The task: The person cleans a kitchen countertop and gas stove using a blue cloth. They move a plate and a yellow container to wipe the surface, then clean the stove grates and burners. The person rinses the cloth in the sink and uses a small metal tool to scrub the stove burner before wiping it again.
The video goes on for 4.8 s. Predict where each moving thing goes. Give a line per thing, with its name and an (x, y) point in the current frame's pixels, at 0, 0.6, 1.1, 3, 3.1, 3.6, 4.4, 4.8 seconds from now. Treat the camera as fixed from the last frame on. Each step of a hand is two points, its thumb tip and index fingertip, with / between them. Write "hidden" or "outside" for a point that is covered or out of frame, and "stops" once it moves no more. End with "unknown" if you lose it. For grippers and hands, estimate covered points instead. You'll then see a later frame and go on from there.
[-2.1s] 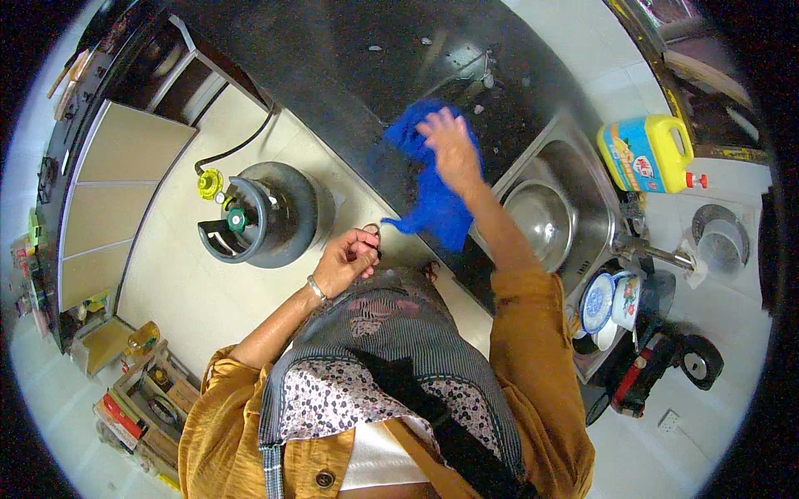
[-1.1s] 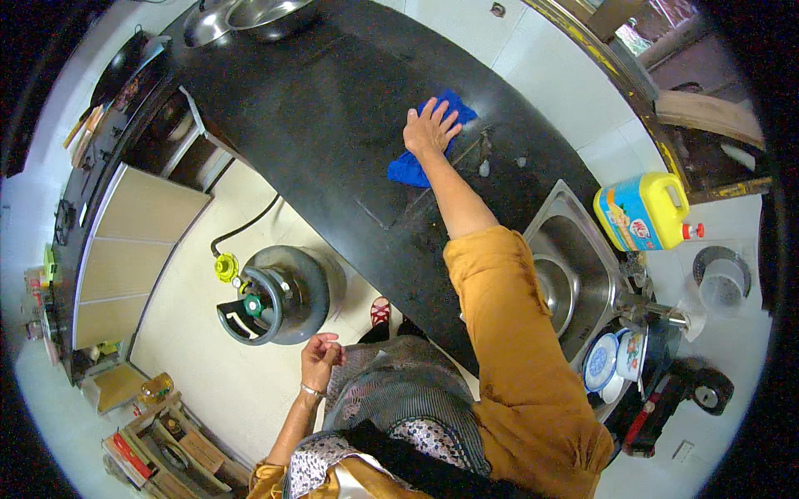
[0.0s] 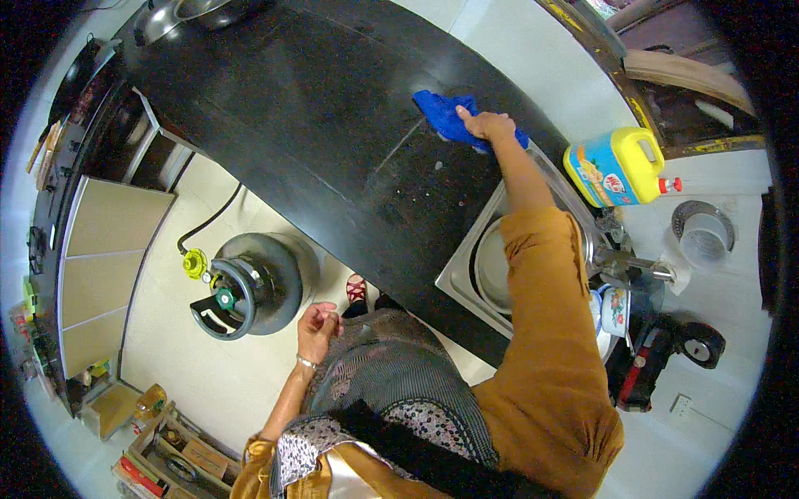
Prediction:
blue cloth: (458, 121) (450, 124) (366, 175) (448, 183) (430, 208) (391, 221) (479, 139) (460, 232)
left hand: (334, 314)/(334, 307) (338, 306)/(338, 300) (343, 292)/(344, 288) (341, 295)/(341, 290) (338, 296)/(338, 290) (339, 290)/(340, 285) (333, 319)/(333, 313) (339, 295)/(338, 289)
right hand: (457, 109)/(486, 117) (423, 101)/(442, 95) (332, 195)/(332, 180) (451, 199)/(455, 180) (433, 215)/(438, 195) (404, 237)/(393, 219) (476, 149)/(487, 140) (473, 219)/(490, 205)

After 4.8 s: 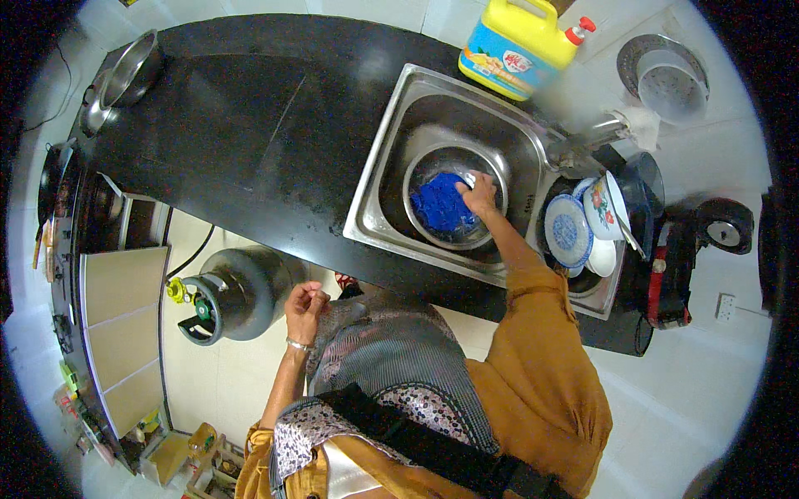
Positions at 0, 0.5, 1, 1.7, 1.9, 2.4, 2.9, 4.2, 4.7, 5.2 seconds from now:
blue cloth: (443, 205) (436, 201) (426, 212) (422, 205) (426, 195) (419, 200) (417, 211) (445, 190) (431, 179) (524, 179)
left hand: (321, 293)/(319, 287) (331, 292)/(330, 287) (330, 309)/(330, 301) (335, 281)/(336, 275) (341, 274)/(341, 266) (358, 281)/(358, 273) (381, 267)/(385, 259) (452, 190)/(465, 198) (444, 210)/(433, 206) (520, 168)/(534, 186)
right hand: (453, 188)/(470, 171) (447, 190)/(452, 193) (413, 213)/(418, 210) (442, 187)/(446, 170) (432, 209)/(430, 196) (408, 206)/(410, 209) (424, 210)/(437, 186) (484, 177)/(441, 173) (428, 168)/(433, 155) (557, 169)/(527, 140)

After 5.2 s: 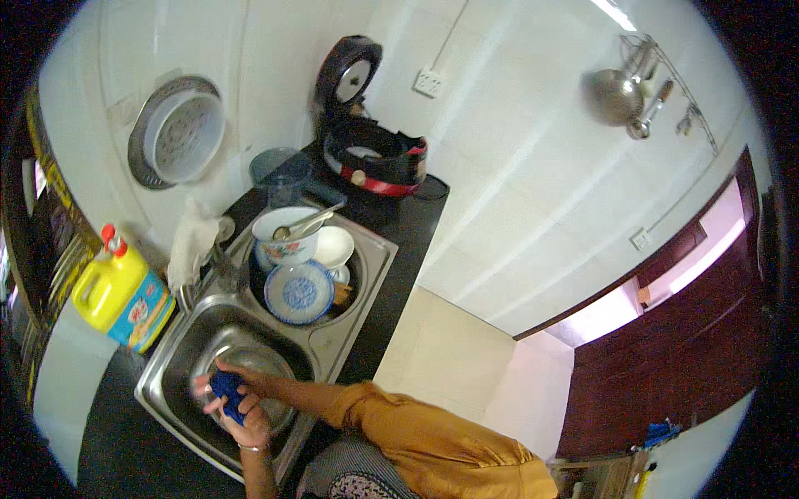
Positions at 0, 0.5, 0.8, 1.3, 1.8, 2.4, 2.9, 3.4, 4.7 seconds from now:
blue cloth: (228, 394) (206, 389) (237, 408) (229, 405) (229, 429) (239, 430) (255, 427) (271, 422) (579, 292)
left hand: (220, 396)/(234, 387) (208, 392)/(220, 390) (249, 404)/(255, 408) (226, 403)/(245, 404) (219, 436)/(239, 428) (250, 416)/(258, 420) (252, 406)/(249, 409) (255, 406)/(242, 400) (580, 268)/(581, 276)
right hand: (222, 360)/(198, 374) (189, 386)/(183, 387) (216, 403)/(210, 395) (219, 387)/(200, 389) (184, 422)/(197, 435) (204, 429)/(215, 424) (220, 427)/(224, 420) (287, 415)/(276, 389) (585, 267)/(584, 266)

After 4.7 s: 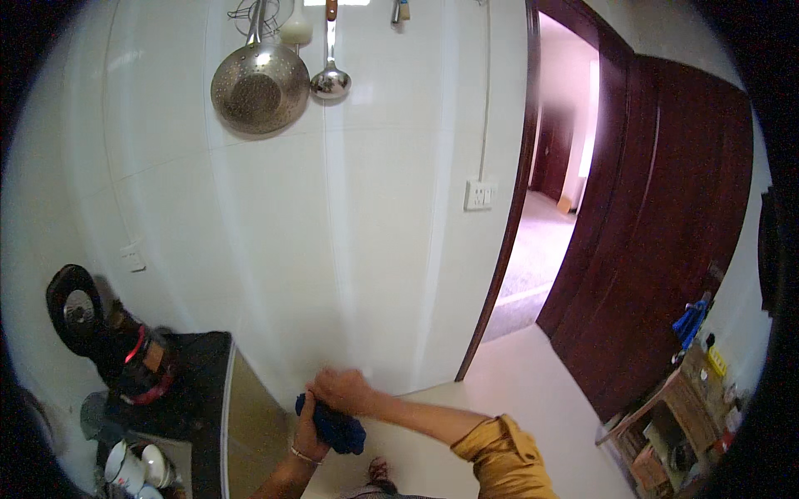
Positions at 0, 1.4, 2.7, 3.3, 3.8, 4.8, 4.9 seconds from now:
blue cloth: (335, 427) (317, 287) (429, 326) (598, 424) (673, 487) hidden hidden
small metal scraper tool: (399, 11) outside (487, 302) (644, 446) hidden hidden hidden
left hand: (303, 393)/(330, 392) (308, 277)/(324, 279) (433, 316)/(439, 322) (602, 422)/(605, 423) (675, 486)/(674, 489) unknown
right hand: (311, 385)/(316, 379) (387, 6)/(392, 9) (476, 325)/(477, 324) (626, 464)/(621, 465) unknown

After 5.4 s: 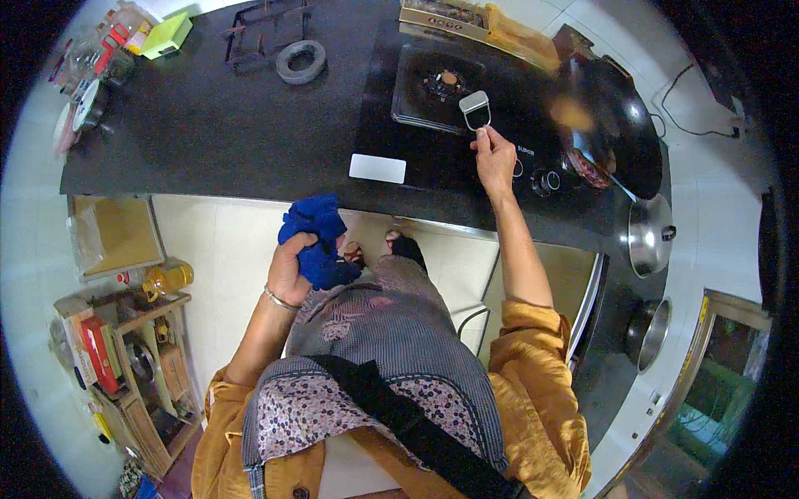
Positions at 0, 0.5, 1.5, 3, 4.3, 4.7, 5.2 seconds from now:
blue cloth: (317, 240) (309, 225) (287, 230) (287, 229) (300, 230) stops
small metal scraper tool: (477, 115) (449, 98) (428, 110) (404, 97) (423, 68) (419, 59) (410, 70)
left hand: (314, 237)/(324, 212) (305, 222)/(313, 202) (285, 227)/(296, 207) (287, 226)/(297, 206) (300, 228)/(310, 208) stops
right hand: (482, 131)/(479, 141) (459, 109)/(459, 115) (431, 127)/(434, 123) (412, 120)/(416, 108) (436, 77)/(440, 77) (428, 60)/(430, 58) (405, 63)/(405, 63)

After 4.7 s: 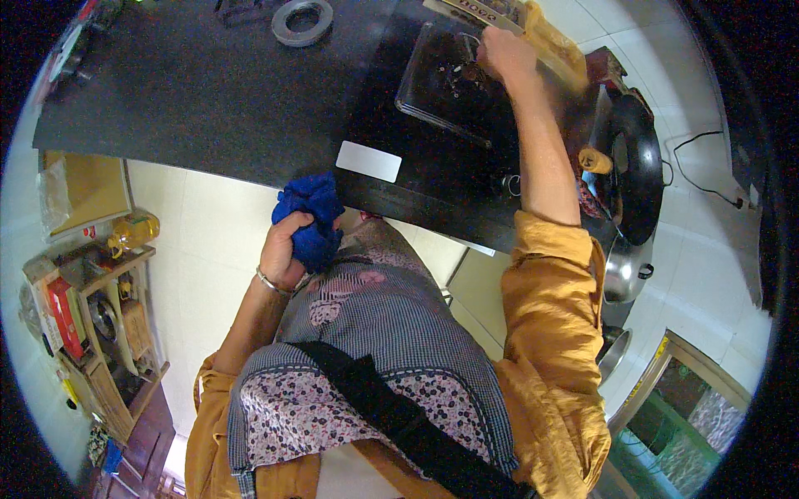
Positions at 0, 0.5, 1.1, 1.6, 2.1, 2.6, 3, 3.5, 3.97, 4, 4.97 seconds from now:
blue cloth: (310, 220) (304, 218) (311, 213) (334, 211) (339, 214) (351, 215) (358, 214) (366, 212) (377, 215) stops
small metal scraper tool: (472, 44) (461, 54) (447, 68) (447, 80) (464, 82) (476, 81) (479, 85) (513, 66) stops
left hand: (311, 219)/(323, 197) (305, 218)/(318, 198) (312, 213)/(325, 194) (336, 209)/(346, 192) (341, 211)/(346, 192) (353, 213)/(360, 195) (361, 214)/(368, 195) (371, 210)/(377, 192) (383, 212)/(388, 195) (383, 212)/(388, 195) (389, 212)/(393, 194)
right hand: (483, 47)/(484, 45) (458, 45)/(456, 44) (462, 90)/(464, 91) (464, 110)/(467, 96) (481, 110)/(482, 101) (488, 108)/(489, 92) (498, 106)/(496, 89) (522, 84)/(523, 78) (527, 80)/(524, 77) (526, 81)/(522, 79) (513, 80)/(507, 93)

